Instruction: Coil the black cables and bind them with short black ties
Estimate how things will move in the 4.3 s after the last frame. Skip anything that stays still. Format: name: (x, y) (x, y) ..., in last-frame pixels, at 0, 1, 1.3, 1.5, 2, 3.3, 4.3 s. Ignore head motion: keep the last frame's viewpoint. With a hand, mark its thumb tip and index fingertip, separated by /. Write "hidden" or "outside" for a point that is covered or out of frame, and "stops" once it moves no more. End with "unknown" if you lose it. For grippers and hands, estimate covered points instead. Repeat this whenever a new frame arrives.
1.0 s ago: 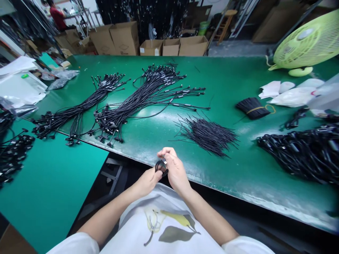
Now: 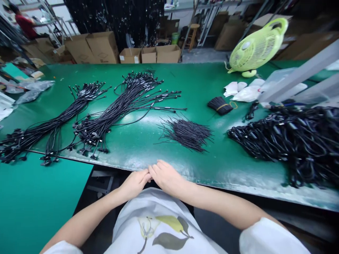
black cable: (150, 178) (161, 175) (157, 167) (155, 165) (163, 155) (150, 154) (150, 172)
left hand: (149, 174)/(148, 182) (155, 175)/(152, 183) (153, 169)/(153, 175) (153, 169)/(153, 174) (161, 157)/(160, 151) (149, 156)/(150, 155) (153, 166)/(153, 169)
right hand: (153, 177)/(151, 176) (172, 157)/(171, 158) (215, 114)/(217, 114) (212, 116)/(213, 115) (191, 132)/(187, 129) (164, 150)/(160, 148) (149, 169)/(150, 168)

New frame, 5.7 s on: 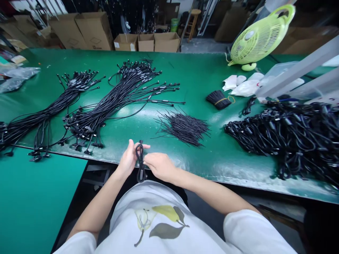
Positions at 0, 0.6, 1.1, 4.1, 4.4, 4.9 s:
black cable: (141, 162) (145, 149) (178, 153) hidden hidden hidden
large bunch of straight black cables: (112, 100) (112, 100) (112, 100) (112, 100) (110, 99) (104, 92)
short black tie: (143, 164) (148, 154) (178, 153) hidden hidden hidden
left hand: (134, 142)/(148, 154) (147, 152)/(149, 145) (160, 160)/(162, 159) (99, 110)/(91, 109) (108, 115)/(99, 102) (92, 102)/(93, 97)
right hand: (146, 158)/(148, 164) (151, 152)/(157, 163) (182, 142)/(178, 146) (143, 129)/(142, 120) (117, 116)/(119, 104) (121, 109)/(120, 108)

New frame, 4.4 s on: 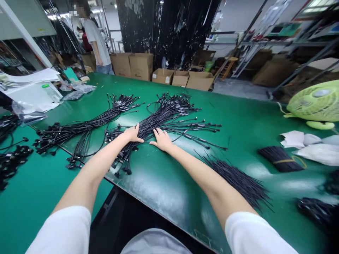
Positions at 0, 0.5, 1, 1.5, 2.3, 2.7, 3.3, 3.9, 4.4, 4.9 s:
black cable: hidden hidden (172, 109) (212, 151) (203, 248) (215, 219) (200, 223) (203, 223) (205, 232) outside
large bunch of straight black cables: (148, 125) (144, 118) (150, 123) stops
left hand: (142, 140)/(137, 125) (133, 125)/(134, 120) (148, 128)/(149, 131) (128, 158)/(131, 161) (204, 230)/(193, 237) (189, 226)/(198, 228) (206, 243)/(196, 249) (195, 218)/(191, 227) (210, 251)/(205, 250) outside
right hand: (150, 142)/(154, 131) (156, 137)/(154, 135) (201, 93)/(192, 92) (247, 151)/(248, 146) outside (261, 219)/(251, 208) (208, 249)/(206, 248) (219, 209)/(211, 220) (225, 210)/(200, 205) (229, 219)/(218, 232)

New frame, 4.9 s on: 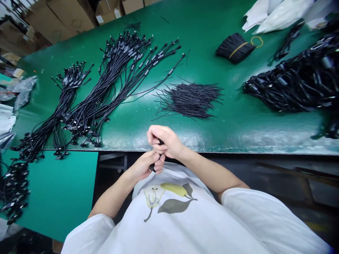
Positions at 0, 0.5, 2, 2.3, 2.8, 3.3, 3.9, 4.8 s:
black cable: (157, 155) (159, 156) (167, 134) (164, 136) (146, 125) (150, 138) (153, 132) (172, 129)
short black tie: hidden hidden hidden hidden (145, 127) (150, 138) (152, 137) (172, 130)
left hand: (161, 153)/(162, 160) (162, 156)/(157, 162) (162, 141)/(164, 145) (161, 143)/(160, 148) (143, 130)/(150, 126) (141, 135)/(151, 141) (152, 139)/(153, 130) (165, 127)/(168, 144)
right hand: (153, 125)/(152, 138) (166, 156)/(165, 157) (162, 145)/(161, 143) (162, 148)/(164, 148) (149, 126)/(151, 132) (151, 136)/(153, 140) (153, 136)/(159, 144) (178, 119)/(175, 114)

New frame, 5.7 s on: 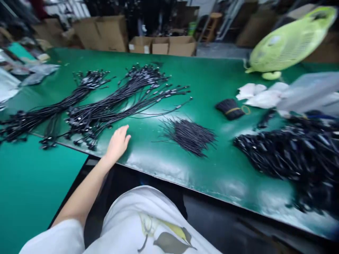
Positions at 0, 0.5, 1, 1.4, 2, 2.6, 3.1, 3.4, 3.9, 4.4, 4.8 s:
black cable: hidden hidden (121, 99) (128, 80) (184, 88) (148, 146) (145, 155) (149, 158) (149, 156) (151, 169) (149, 168)
left hand: (129, 137)/(129, 128) (120, 115)/(122, 115) (98, 115)/(100, 117) (123, 122)/(129, 124) (126, 127)/(131, 135) (120, 144)/(128, 153) (143, 157)/(147, 160) (142, 156)/(145, 166) (139, 152)/(145, 164) (145, 171)/(143, 178) (157, 178)/(157, 173)

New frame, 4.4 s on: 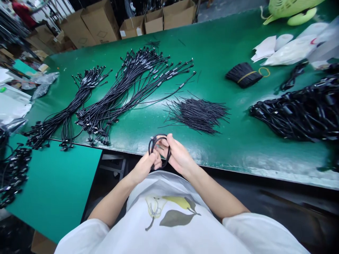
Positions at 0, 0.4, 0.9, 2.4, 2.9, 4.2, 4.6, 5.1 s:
black cable: (160, 150) (158, 151) (166, 158) (173, 171) (167, 169) (173, 135) (170, 145) (162, 136)
short black tie: hidden hidden hidden hidden hidden (167, 142) (164, 151) (161, 144)
left hand: (154, 153)/(154, 161) (168, 158)/(168, 155) (163, 154)/(172, 170) (171, 174)/(169, 175) (177, 163)/(170, 173) (170, 140)/(172, 136) (167, 150)/(172, 145) (162, 149)/(162, 136)
right hand: (170, 132)/(167, 145) (163, 141)/(154, 140) (172, 133)/(163, 134) (173, 180)/(180, 183) (177, 165)/(178, 163) (173, 147)/(171, 148) (170, 155)/(163, 154) (161, 149)/(167, 154)

